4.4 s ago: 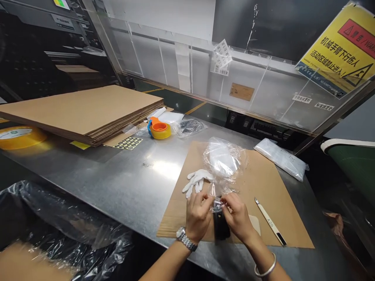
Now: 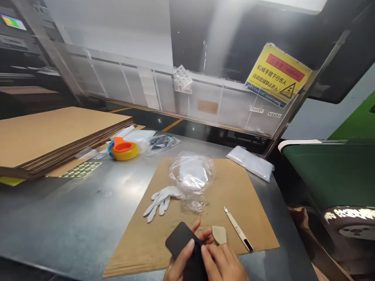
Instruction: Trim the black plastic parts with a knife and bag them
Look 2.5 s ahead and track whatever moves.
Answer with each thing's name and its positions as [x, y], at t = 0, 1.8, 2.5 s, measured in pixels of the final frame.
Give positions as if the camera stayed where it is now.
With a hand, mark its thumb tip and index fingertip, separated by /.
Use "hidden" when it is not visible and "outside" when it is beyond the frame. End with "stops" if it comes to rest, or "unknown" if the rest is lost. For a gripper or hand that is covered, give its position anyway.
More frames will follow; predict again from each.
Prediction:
flat black plastic part: [187, 251] outside outside
beige wedge-shaped block: [219, 234] outside outside
left hand: [190, 239]/[197, 224] [161, 262]/[178, 250] [151, 276]/[175, 261]
right hand: [211, 263]/[203, 248] outside outside

